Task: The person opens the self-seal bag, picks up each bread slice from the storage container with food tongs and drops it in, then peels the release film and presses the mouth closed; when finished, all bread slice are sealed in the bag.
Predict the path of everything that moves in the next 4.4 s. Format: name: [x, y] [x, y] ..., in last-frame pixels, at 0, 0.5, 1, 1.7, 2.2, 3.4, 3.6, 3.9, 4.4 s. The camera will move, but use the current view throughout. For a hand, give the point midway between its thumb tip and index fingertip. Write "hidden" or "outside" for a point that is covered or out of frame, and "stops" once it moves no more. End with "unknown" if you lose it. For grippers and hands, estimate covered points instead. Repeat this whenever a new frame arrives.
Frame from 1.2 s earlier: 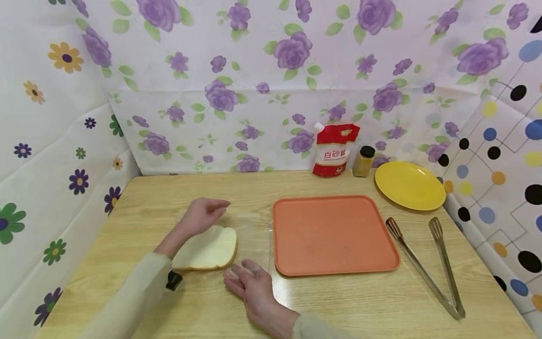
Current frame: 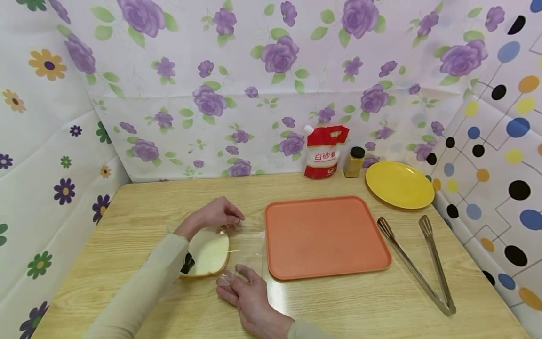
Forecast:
clear self-seal bag with bread slices: [216, 253] [215, 254] [223, 261] [260, 272] [284, 248] [314, 289] [314, 289] [315, 290] [307, 304]
thin clear release film strip: hidden hidden hidden hidden hidden [313, 228] [313, 228] [318, 235] [348, 239]
left hand: [238, 218] [233, 214] [224, 206] [219, 224] [225, 222] [259, 255] [262, 254] [264, 250] [264, 249]
right hand: [230, 268] [230, 267] [259, 256] [302, 244] [329, 218] [356, 258] [356, 255] [357, 240] [268, 240]

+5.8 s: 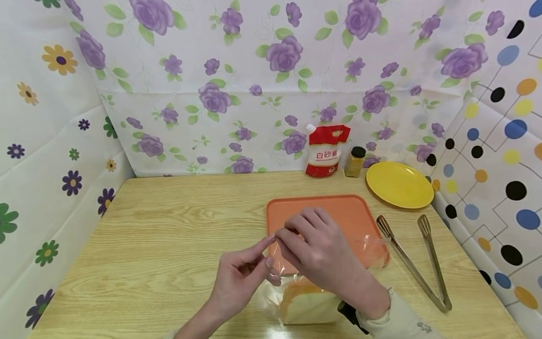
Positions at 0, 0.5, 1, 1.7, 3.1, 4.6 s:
clear self-seal bag with bread slices: [308, 294] [309, 293] [313, 282] stops
thin clear release film strip: [349, 240] [346, 234] [306, 226] [331, 221] [427, 201] [398, 280]
right hand: [277, 233] [280, 229] [301, 207] [353, 185] [475, 169] [409, 240]

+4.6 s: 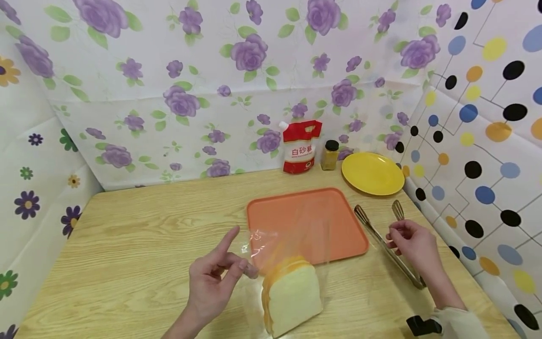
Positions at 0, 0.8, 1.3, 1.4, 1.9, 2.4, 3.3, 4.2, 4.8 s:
clear self-seal bag with bread slices: [290, 277] [291, 278] [280, 273] stops
thin clear release film strip: [375, 266] [370, 279] stops
left hand: [238, 242] [238, 240] [220, 235] [220, 234] [220, 238] [219, 240] [222, 242] [219, 244] [226, 246]
right hand: [383, 227] [329, 216] [323, 217] [323, 218] [325, 222] [326, 223] [332, 231] [327, 234] [326, 234]

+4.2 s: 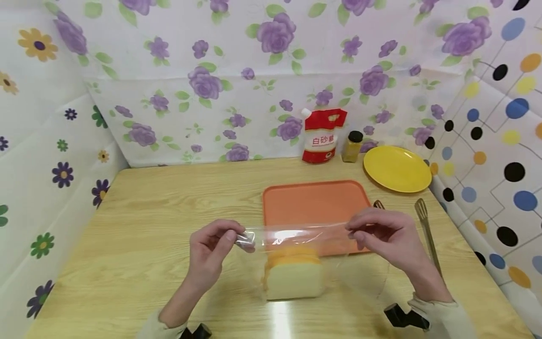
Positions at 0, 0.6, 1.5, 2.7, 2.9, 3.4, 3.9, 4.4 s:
left hand: [237, 230] [244, 233] [238, 227] [252, 247] [252, 246] [250, 246] [245, 246] [243, 247]
right hand: [348, 229] [346, 229] [342, 219] [279, 245] [294, 243] [319, 238] [336, 237] [345, 238]

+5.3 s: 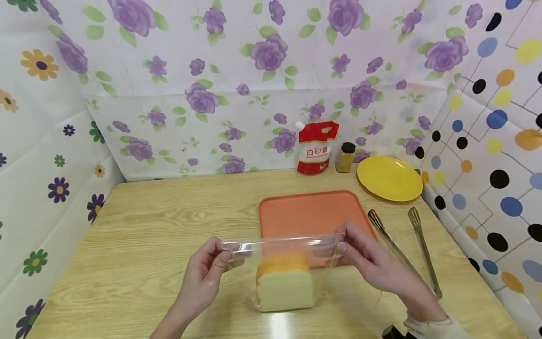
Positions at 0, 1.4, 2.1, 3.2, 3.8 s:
clear self-seal bag with bread slices: [285, 275] [230, 260] [210, 245] [215, 238] [215, 239]
left hand: [231, 251] [168, 233] [149, 218] [178, 203] [180, 203]
right hand: [334, 243] [269, 221] [245, 204] [244, 194] [245, 194]

